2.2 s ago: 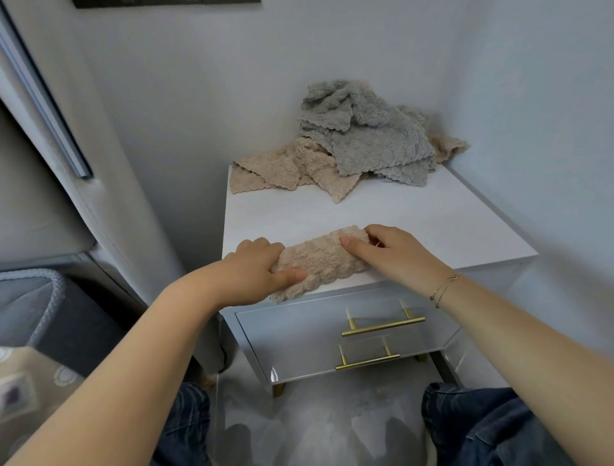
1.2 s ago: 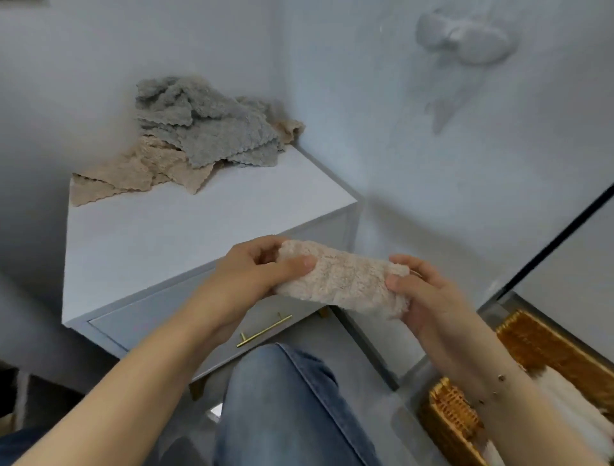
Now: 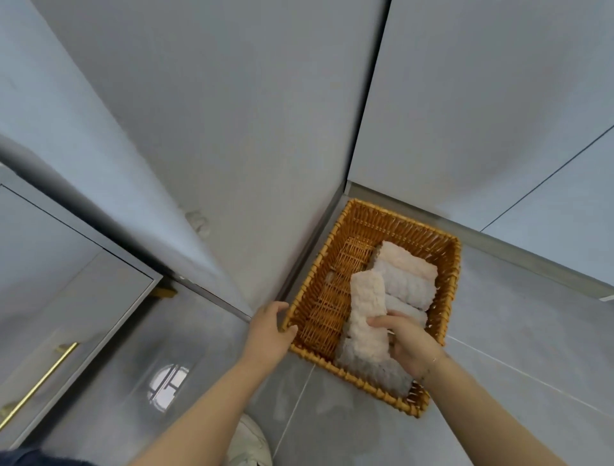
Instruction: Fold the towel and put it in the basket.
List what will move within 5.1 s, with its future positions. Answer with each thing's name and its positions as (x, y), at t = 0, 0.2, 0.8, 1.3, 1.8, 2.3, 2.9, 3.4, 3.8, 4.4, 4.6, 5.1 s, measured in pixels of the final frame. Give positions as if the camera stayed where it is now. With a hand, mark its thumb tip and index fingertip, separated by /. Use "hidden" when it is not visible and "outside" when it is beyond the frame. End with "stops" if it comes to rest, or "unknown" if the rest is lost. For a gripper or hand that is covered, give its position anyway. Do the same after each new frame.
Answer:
beige textured towel: (367, 313) (339, 306) (329, 317) (321, 326) (324, 328) (309, 383) hidden hidden hidden hidden hidden hidden
left hand: (297, 325)/(290, 305) (298, 327)/(297, 304) (291, 334)/(294, 303) (292, 335)/(303, 305) (292, 331)/(297, 314) (238, 334)/(255, 320) unknown
right hand: (364, 323)/(364, 314) (330, 312)/(339, 306) unknown

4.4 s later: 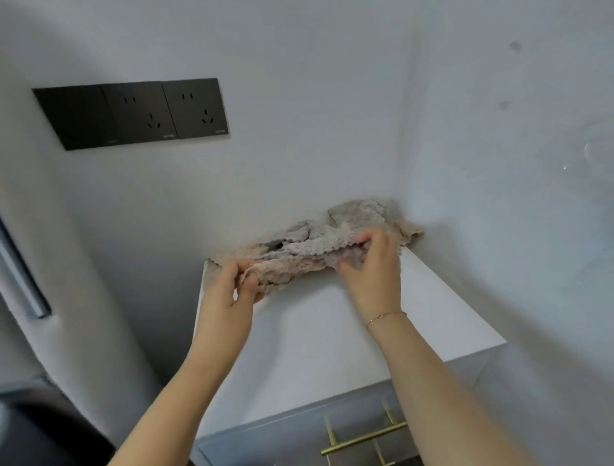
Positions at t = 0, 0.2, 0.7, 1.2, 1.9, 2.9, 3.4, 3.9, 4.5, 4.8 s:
beige textured towel: (280, 271) (278, 301) (267, 360) (274, 327) (274, 336) (288, 299) (288, 325) (299, 375) (296, 357) (297, 353)
gray textured towel: (315, 243) (304, 263) (308, 293) (323, 227) (316, 239) stops
left hand: (252, 271)/(265, 272) (249, 304)/(264, 304) (252, 377)/(252, 330) (226, 358)/(231, 339) (253, 407)/(258, 344) (193, 313)/(212, 305) (223, 350)/(215, 328) (201, 434)/(206, 425) (224, 362)/(215, 372) (217, 344)/(200, 367)
right hand: (345, 260)/(356, 238) (337, 270)/(338, 257) (356, 263)/(351, 257) (323, 200)/(312, 195) (306, 418)/(299, 341) (363, 286)/(362, 282) (389, 296)/(380, 295) (394, 351)/(385, 353) (363, 316)/(384, 335) (366, 302)/(378, 321)

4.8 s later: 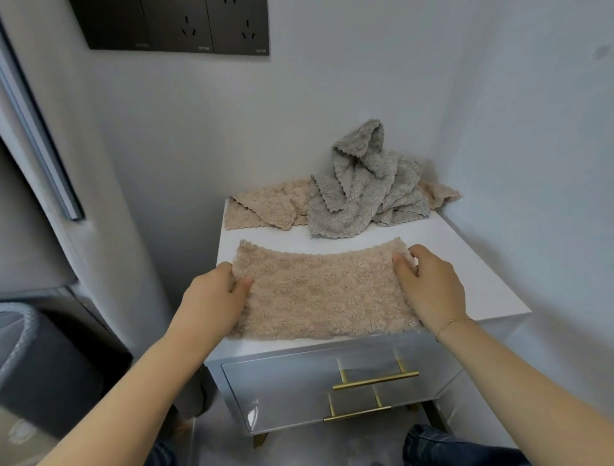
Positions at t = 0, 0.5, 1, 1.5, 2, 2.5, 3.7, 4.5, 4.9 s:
beige textured towel: (321, 293) (321, 292) (309, 280) (309, 285) (298, 273) (293, 270) (280, 275) (282, 273) (285, 284)
left hand: (247, 273)/(230, 292) (243, 265)/(223, 243) (260, 295)/(255, 275) (261, 261)/(271, 227) (277, 261)/(279, 240) (302, 358)/(304, 296) (266, 342)/(264, 341) (244, 333)/(269, 325) (260, 365)/(282, 332)
right hand: (397, 254)/(408, 272) (394, 254)/(406, 232) (342, 303)/(339, 272) (371, 347)/(330, 306) (326, 340)/(313, 292) (344, 280)/(325, 263) (334, 336)/(330, 328) (329, 315)/(313, 313) (330, 351)/(317, 325)

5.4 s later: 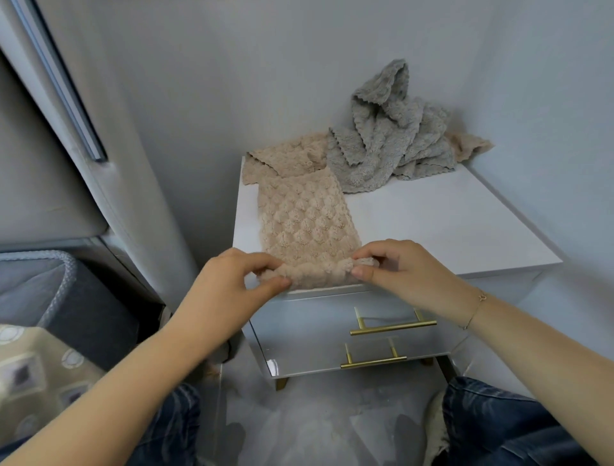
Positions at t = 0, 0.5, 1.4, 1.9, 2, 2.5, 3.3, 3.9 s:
beige textured towel: (307, 233) (302, 229) (315, 248) (312, 245) (311, 244) (320, 254) (321, 247) (326, 256)
left hand: (293, 275)/(289, 265) (282, 254)/(284, 252) (298, 279)/(294, 276) (287, 259)/(290, 258) (289, 266)/(295, 264) (294, 301)/(296, 276) (299, 243)/(277, 243) (301, 302)/(301, 257)
right hand: (350, 269)/(343, 262) (349, 251)/(343, 252) (355, 274)/(376, 284) (345, 253)/(361, 242) (348, 256)/(351, 255) (359, 288)/(354, 273) (351, 245)/(396, 265) (353, 292)/(352, 248)

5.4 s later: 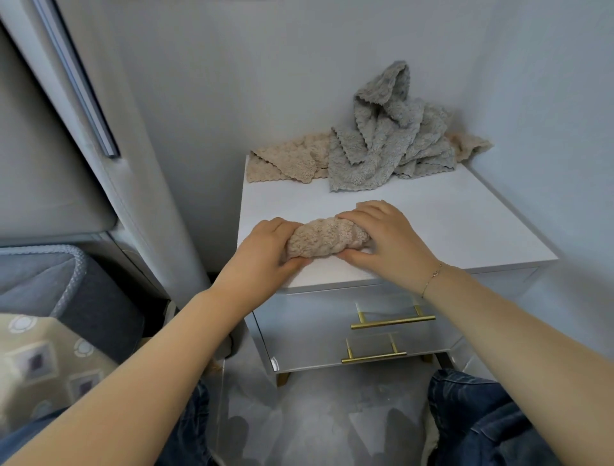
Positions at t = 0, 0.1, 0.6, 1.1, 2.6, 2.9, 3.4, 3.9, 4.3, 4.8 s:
beige textured towel: (325, 237) (326, 237) (353, 254) (526, 348) outside outside outside outside stops
left hand: (311, 256)/(307, 226) (313, 252)/(308, 228) (332, 226)/(332, 224) (465, 284)/(449, 277) outside outside outside outside outside (584, 405)/(606, 385)
right hand: (335, 252)/(336, 222) (333, 251)/(333, 224) (367, 273)/(349, 257) (541, 350)/(484, 328) outside outside outside outside outside outside

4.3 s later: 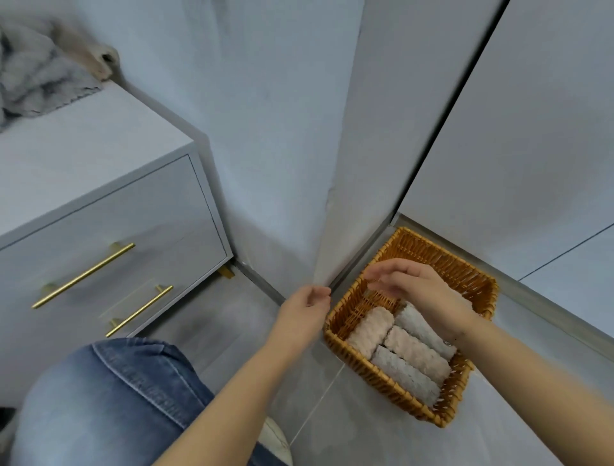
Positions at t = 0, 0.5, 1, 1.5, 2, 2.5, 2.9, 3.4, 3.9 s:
gray textured towel: (29, 72) (29, 72) (29, 72) (27, 89) (23, 136) (10, 172) (41, 183) (46, 209) (50, 208)
left hand: (325, 296)/(332, 287) (129, 252)/(136, 227) outside outside outside outside outside outside outside
right hand: (384, 276)/(365, 271) (192, 232)/(177, 228) outside outside outside outside outside (3, 165)/outside (21, 235)/outside

